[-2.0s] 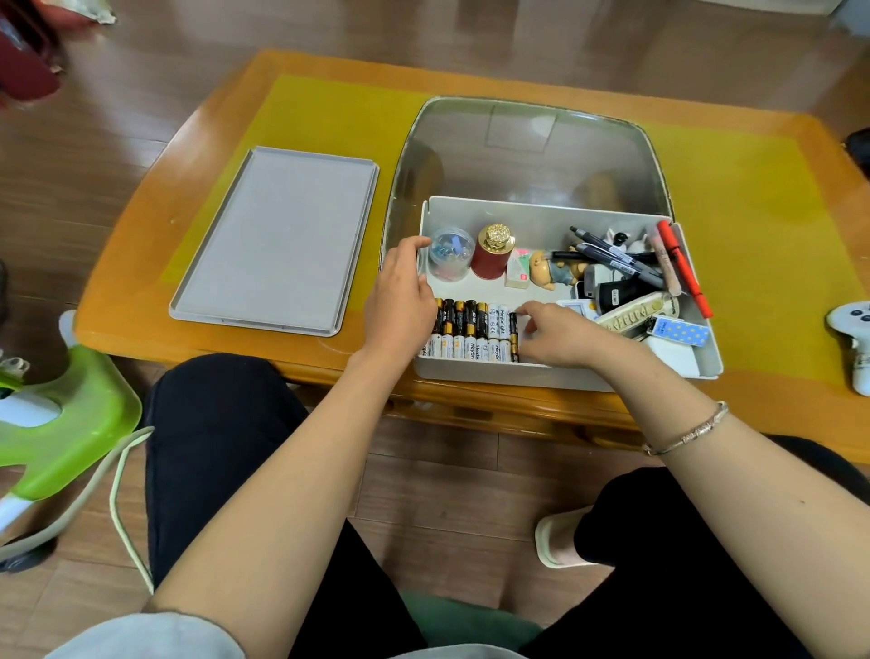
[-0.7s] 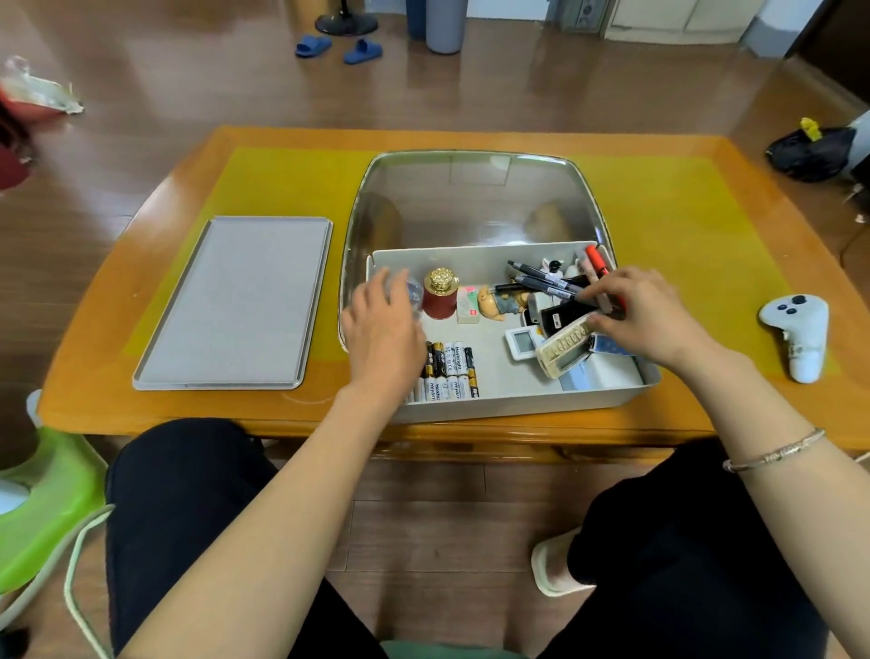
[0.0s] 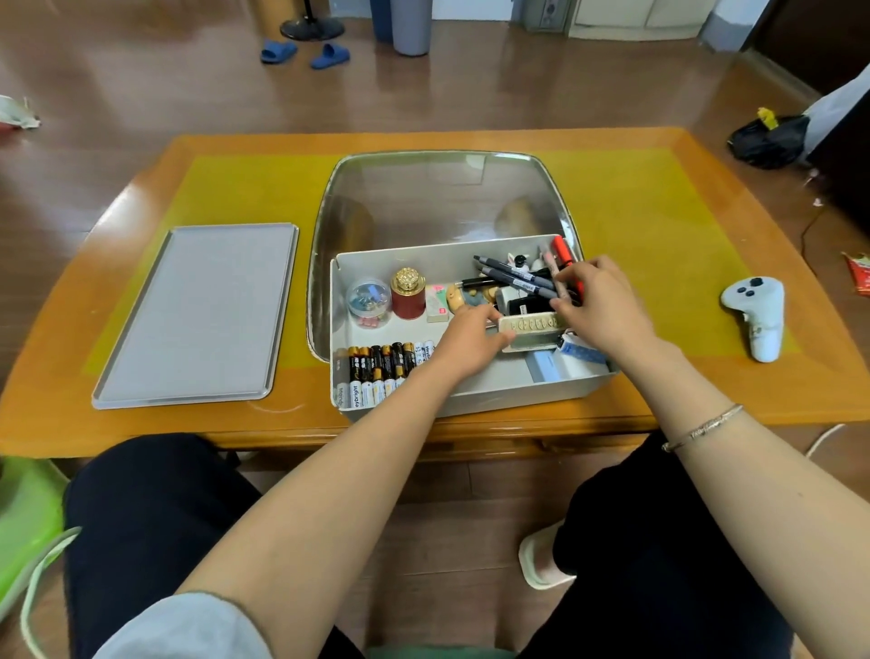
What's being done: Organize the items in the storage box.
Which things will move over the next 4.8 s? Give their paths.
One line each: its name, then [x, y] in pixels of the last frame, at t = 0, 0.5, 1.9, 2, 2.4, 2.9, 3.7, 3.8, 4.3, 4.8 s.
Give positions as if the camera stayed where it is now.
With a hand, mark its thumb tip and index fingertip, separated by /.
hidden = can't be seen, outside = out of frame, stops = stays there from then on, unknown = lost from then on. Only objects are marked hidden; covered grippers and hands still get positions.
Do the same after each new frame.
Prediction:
gray gel pen: [519, 283] [515, 280] [401, 304] [388, 313] [372, 338] [360, 339] [373, 333] stops
gray gel pen: [514, 272] [514, 272] [514, 272] [514, 272] [514, 272] [514, 272] [498, 274] [499, 272] [449, 280] [386, 328]
cream remote control: [531, 330] [533, 332] [485, 328] stops
left hand: [513, 333]/[502, 325] [519, 332]/[505, 328] [394, 292]/[389, 285] [378, 301]/[374, 282] [442, 369]/[405, 338] [443, 374]/[407, 339] [432, 359]/[401, 326] [432, 359]/[401, 329] [427, 364]/[402, 328] [428, 363]/[389, 337]
right hand: [552, 303]/[557, 280] [531, 302]/[539, 285] [447, 319]/[449, 303] [441, 321]/[443, 310] [441, 332]/[431, 332] [444, 331]/[433, 338] [529, 284]/[533, 275] [532, 282]/[534, 275] [486, 290]/[485, 278] [440, 322]/[430, 321]

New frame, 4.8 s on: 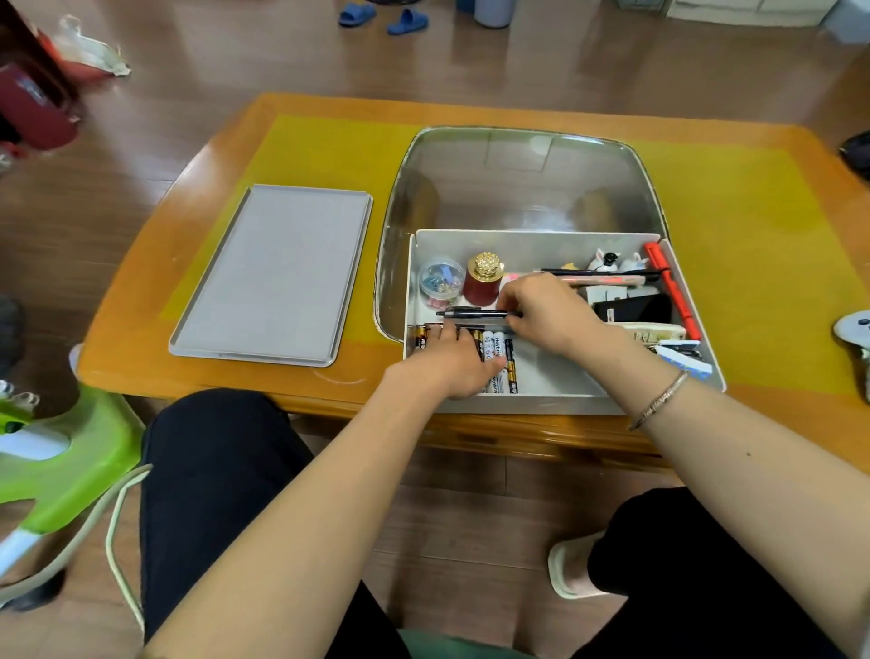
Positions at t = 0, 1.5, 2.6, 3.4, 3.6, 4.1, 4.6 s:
gray gel pen: [478, 315] [507, 314] stops
black pen with clear cap: [598, 273] [598, 273] [649, 259] [627, 224] [623, 234] [547, 246] [470, 301]
pink pen: [598, 280] [550, 297] [578, 267] stops
left hand: [499, 355]/[457, 321] [509, 352]/[485, 305] [541, 270]/[547, 262] [531, 242]/[518, 246] [536, 266]/[524, 267] [507, 342]/[473, 306] [505, 351]/[458, 313]
right hand: [515, 313]/[503, 310] [570, 288]/[564, 276] [629, 276]/[623, 270] [597, 250]/[585, 233] [564, 246]/[567, 235] [530, 280]/[523, 264] [493, 312]/[482, 302]

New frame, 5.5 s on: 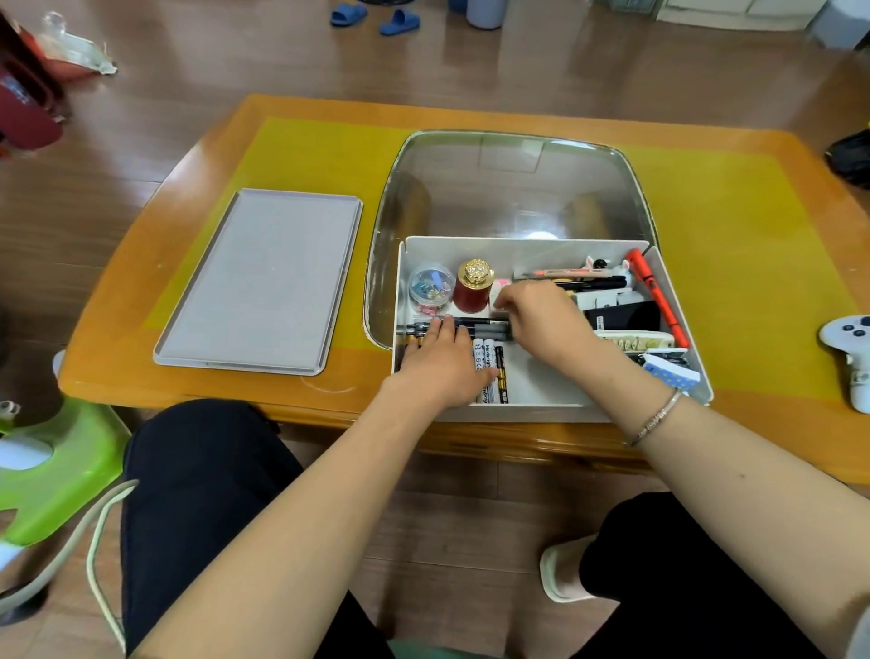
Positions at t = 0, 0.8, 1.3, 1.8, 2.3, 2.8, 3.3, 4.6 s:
black pen with clear cap: [465, 321] [495, 322] [495, 322] [495, 322] [495, 322] [495, 322] hidden hidden
long black pen: [582, 285] [582, 285] [569, 286] [562, 267] [560, 288] [521, 305] [490, 320] [460, 321]
pink pen: [565, 273] [565, 273] [565, 273] [565, 273] [565, 273] [565, 273] [565, 273] [546, 275]
left hand: [492, 364]/[459, 317] [494, 367]/[475, 315] [492, 373]/[482, 319] [488, 374]/[484, 319] [496, 328]/[485, 280] [464, 314]/[458, 304] [454, 313]/[456, 286] [490, 358]/[454, 322]
right hand: [521, 308]/[498, 302] [541, 308]/[524, 301] [554, 286]/[541, 270] [547, 269]/[544, 261] [561, 276]/[559, 258] [533, 294]/[531, 285] [517, 323]/[514, 316] [566, 269]/[568, 258]

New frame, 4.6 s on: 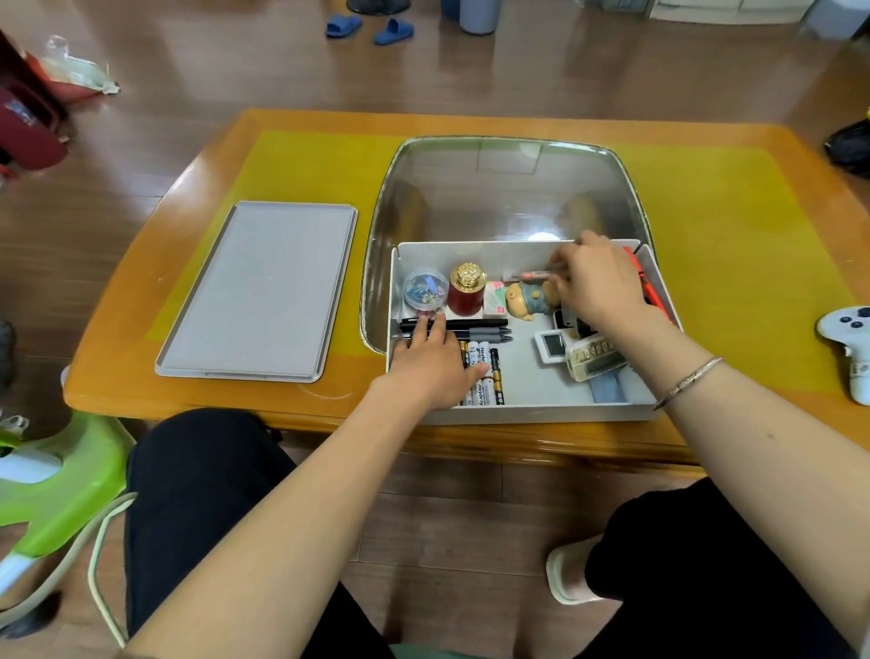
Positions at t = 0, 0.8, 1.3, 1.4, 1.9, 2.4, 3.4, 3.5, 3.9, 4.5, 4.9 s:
pink pen: [540, 276] [532, 266] [468, 311] [461, 315] [446, 316] [433, 334] [448, 342] stops
red marker pen: [648, 288] [648, 288] [648, 288] [648, 288] [648, 288] [648, 288] [648, 288] [648, 288] [648, 278] [664, 283] [630, 271]
left hand: [485, 360]/[449, 326] [480, 361]/[446, 321] [484, 363]/[450, 324] [486, 364]/[450, 327] [488, 366]/[447, 333] [495, 379]/[451, 344] [491, 368]/[453, 334] [490, 369]/[460, 334] [490, 368]/[457, 331] [494, 365]/[461, 335] [498, 367]/[464, 339]
right hand: [558, 270]/[560, 259] [552, 269]/[554, 262] [492, 313]/[492, 305] [483, 315]/[483, 307] [474, 312]/[472, 306] [459, 327]/[455, 320] [563, 285]/[565, 284] [598, 284]/[602, 278] [634, 292]/[657, 279] [646, 293]/[670, 280] [617, 273]/[613, 265]

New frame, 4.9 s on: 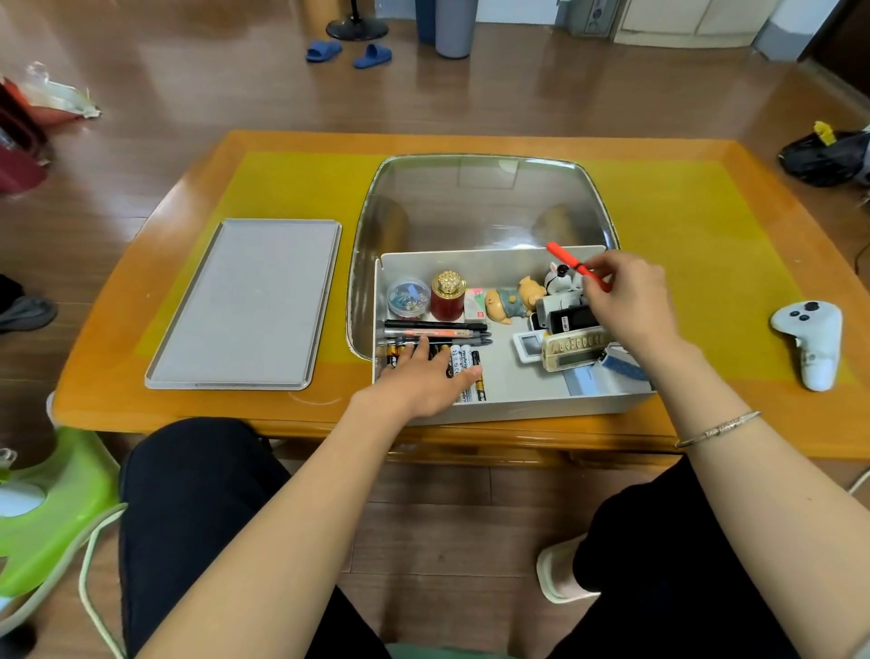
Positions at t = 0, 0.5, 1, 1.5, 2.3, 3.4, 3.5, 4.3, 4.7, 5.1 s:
red marker pen: [580, 268] [448, 327] [430, 349] [428, 339] [476, 340] stops
cream remote control: [579, 347] [579, 347] [579, 347] [579, 347] [579, 347] [579, 347] [604, 341] [577, 329] [472, 303] [466, 314]
small blue patterned box: [624, 361] [624, 361] [624, 361] [624, 361] [624, 361] [624, 361] [624, 361] [619, 324] [572, 362] [563, 386]
left hand: [478, 367]/[446, 343] [477, 378]/[440, 360] [477, 373]/[438, 348] [480, 367]/[444, 343] [457, 354]/[442, 330] [512, 319]/[502, 315] [543, 322]/[531, 320] [533, 340]/[528, 338] [446, 318]/[442, 317] [443, 330]/[440, 328]
right hand: [585, 276]/[581, 269] [470, 334]/[453, 321] [467, 351]/[468, 334] [471, 338]/[469, 330] [544, 295]/[543, 295] [600, 325]/[596, 311] [596, 342]/[609, 326] [595, 321]/[616, 305] [559, 344]/[556, 334] [549, 376]/[564, 358]

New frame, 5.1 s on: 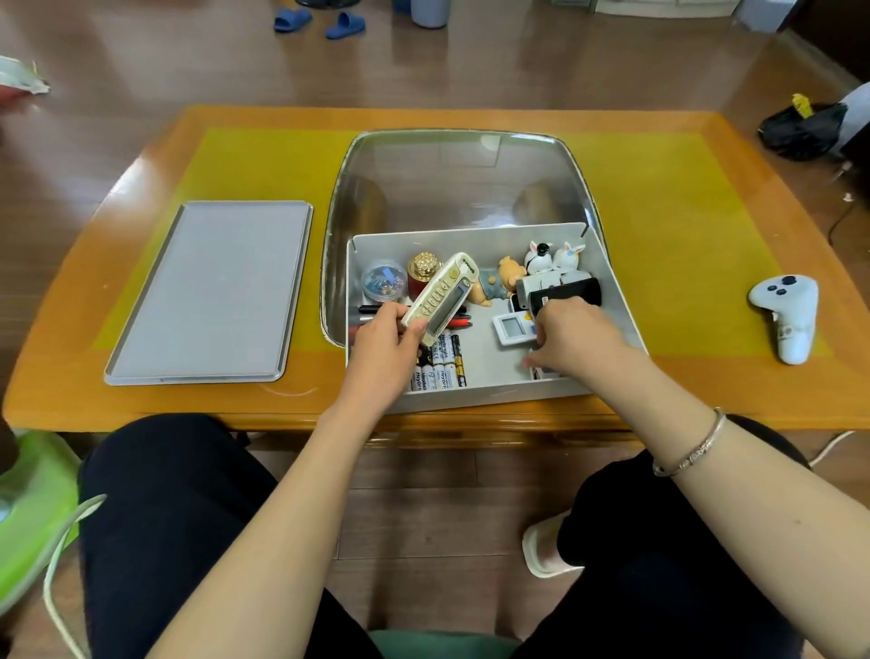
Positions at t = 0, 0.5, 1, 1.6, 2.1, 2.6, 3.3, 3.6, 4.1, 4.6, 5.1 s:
cream remote control: [439, 298] [435, 296] [435, 292] [420, 340] [438, 379] [438, 379] [436, 377] [437, 376] [432, 376] stops
white remote with screen: [517, 329] [517, 329] [517, 329] [517, 329] [517, 329] [517, 329] [517, 329] [517, 329] [517, 329] [517, 329] [561, 314]
thin black and gold battery: [461, 371] [461, 371] [461, 371] [461, 371] [461, 371] [461, 371] [512, 368] [489, 372] [463, 371] hidden hidden
left hand: [420, 315]/[416, 313] [416, 312]/[414, 312] [409, 306]/[409, 302] [406, 287]/[412, 295] [471, 315]/[460, 314] [491, 328]/[493, 324] [445, 381]/[439, 352] [432, 382]/[431, 364] [427, 378]/[427, 364] [489, 318]/[480, 305] [512, 332]/[495, 334]
right hand: [530, 358]/[544, 340] [544, 355]/[547, 335] [520, 316]/[539, 301] [509, 349]/[508, 313] [554, 305]/[550, 285] [566, 320]/[553, 287] [519, 357]/[495, 355] [500, 366]/[476, 356] [477, 373]/[460, 344] [560, 308]/[538, 279] [565, 323]/[547, 268]

